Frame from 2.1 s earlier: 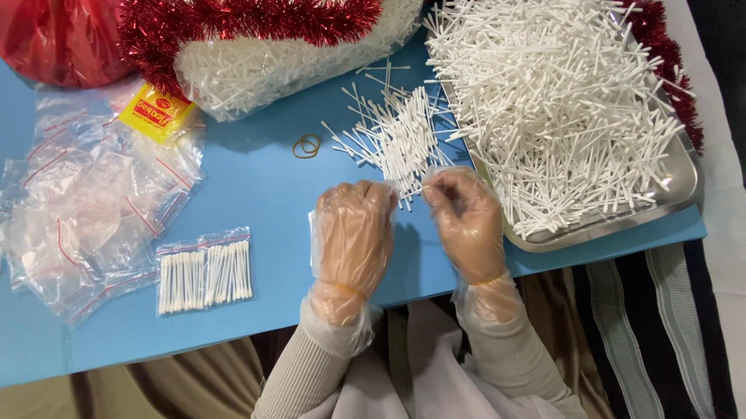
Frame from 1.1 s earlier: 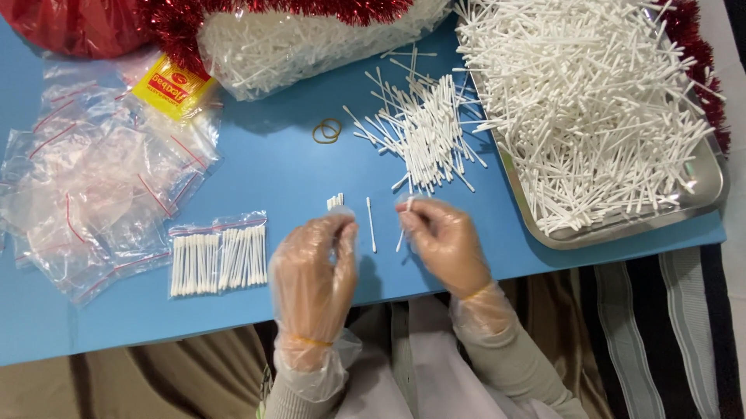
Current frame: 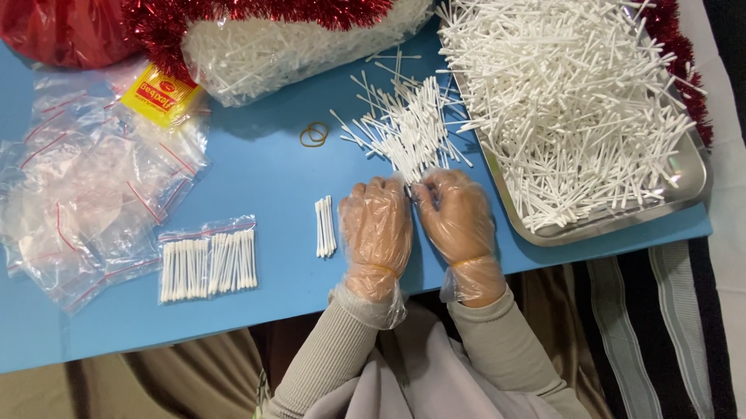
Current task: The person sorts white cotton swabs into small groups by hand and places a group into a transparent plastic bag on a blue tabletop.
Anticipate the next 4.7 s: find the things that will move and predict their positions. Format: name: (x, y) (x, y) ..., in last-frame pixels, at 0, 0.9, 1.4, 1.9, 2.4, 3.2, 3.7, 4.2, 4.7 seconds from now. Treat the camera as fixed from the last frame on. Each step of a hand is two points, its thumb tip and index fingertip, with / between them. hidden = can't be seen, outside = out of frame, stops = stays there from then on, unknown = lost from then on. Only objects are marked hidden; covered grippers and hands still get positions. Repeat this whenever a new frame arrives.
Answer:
white cotton swab: hidden (435, 206) (438, 226) (369, 227) (368, 224) (366, 216) stops
white cotton swab: hidden hidden hidden (424, 201) (429, 198) (440, 239) (398, 229) (370, 214) (370, 214)
left hand: (403, 201)/(395, 199) (411, 202)/(412, 183) (425, 249)/(421, 242) (354, 240)/(354, 230) (412, 222)/(407, 213) (424, 242)/(425, 246) (341, 241)/(339, 231) (374, 225)/(374, 222) (421, 213)/(416, 215)
right hand: (414, 187)/(423, 185) (447, 210)/(447, 204) (434, 216)/(431, 215) (363, 212)/(370, 208) (433, 203)/(441, 200) (439, 239)/(440, 233) (397, 227)/(393, 214) (393, 208)/(394, 206) (414, 185)/(422, 176)

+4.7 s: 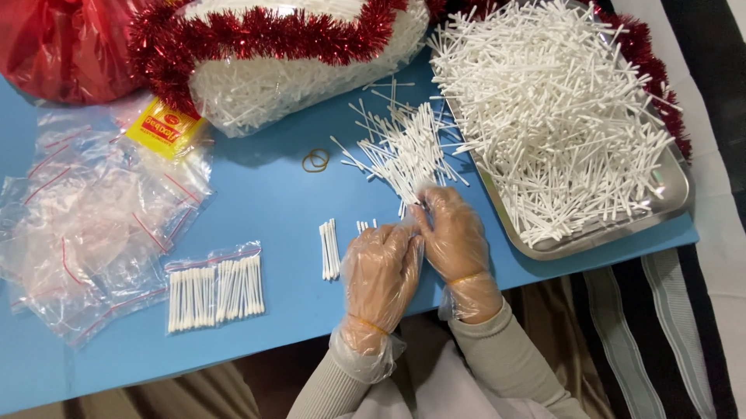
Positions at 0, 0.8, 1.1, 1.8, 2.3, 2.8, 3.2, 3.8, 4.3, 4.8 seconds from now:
white cotton swab: hidden (434, 211) (411, 240) (386, 245) (374, 243) hidden hidden hidden (367, 239) (367, 239)
white cotton swab: hidden hidden hidden hidden hidden hidden hidden (439, 206) (415, 240) (378, 236)
left hand: (419, 235)/(414, 238) (399, 234)/(395, 218) (392, 244)/(375, 218) (348, 278)/(345, 265) (329, 263)/(323, 248) (416, 238)/(405, 214) (414, 233)/(401, 213) (407, 235)/(394, 212) (391, 245)/(390, 243) (318, 265)/(315, 250)
right hand: (410, 207)/(418, 198) (448, 216)/(445, 222) (442, 250)/(438, 248) (388, 244)/(383, 242) (383, 240)/(379, 230) (414, 211)/(426, 208) (420, 207)/(425, 209) (430, 207)/(434, 207) (422, 240)/(419, 233) (374, 236)/(373, 237)

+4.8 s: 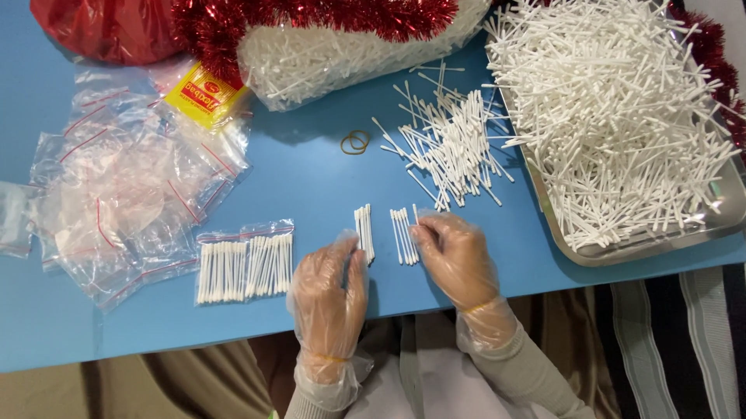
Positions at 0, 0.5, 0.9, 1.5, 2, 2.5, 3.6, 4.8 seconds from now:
small bundle of white cotton swabs: (364, 233) (364, 233) (374, 231) (379, 229) stops
white cotton swab: hidden hidden hidden hidden (446, 204) (447, 211) (425, 263) (401, 237)
white cotton swab: hidden hidden hidden (430, 198) (430, 198) (430, 198) (430, 198) (411, 218)
left hand: (357, 252)/(354, 237) (353, 249)/(347, 230) (367, 252)/(361, 230) (372, 246)/(366, 225) (408, 246)/(405, 222) (412, 244)/(409, 221) (406, 268)/(405, 260) (414, 264)/(406, 245)
right hand: (414, 227)/(411, 228) (413, 235)/(406, 226) (393, 231)/(384, 227) (432, 225)/(427, 219) (444, 211)/(447, 207) (450, 216)/(448, 222) (445, 265)/(440, 273) (427, 228)/(428, 227)

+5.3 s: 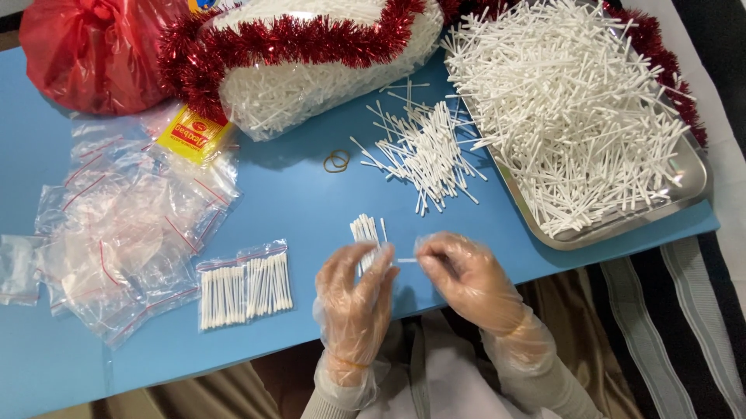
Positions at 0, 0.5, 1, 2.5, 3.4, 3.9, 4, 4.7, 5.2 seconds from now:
white cotton swab: (407, 261) (405, 251) (391, 242) stops
white cotton swab: hidden hidden hidden (408, 258) hidden hidden hidden hidden (391, 243)
white cotton swab: hidden hidden hidden hidden hidden hidden (444, 200) (456, 247) (397, 243)
left hand: (396, 263)/(390, 246) (386, 277)/(387, 268) (374, 269)/(375, 260) (401, 272)/(402, 268) (427, 244)/(419, 223) (429, 236)/(418, 218) (429, 236)/(419, 219) (450, 243)/(456, 224) (380, 250)/(378, 237)
right hand: (421, 259)/(415, 258) (398, 246)/(394, 244) (422, 211)/(420, 213) (404, 260)/(401, 268) (432, 202)/(438, 194) (436, 201)/(441, 204) (438, 202)/(441, 206) (472, 252)/(475, 269) (450, 205)/(450, 206)

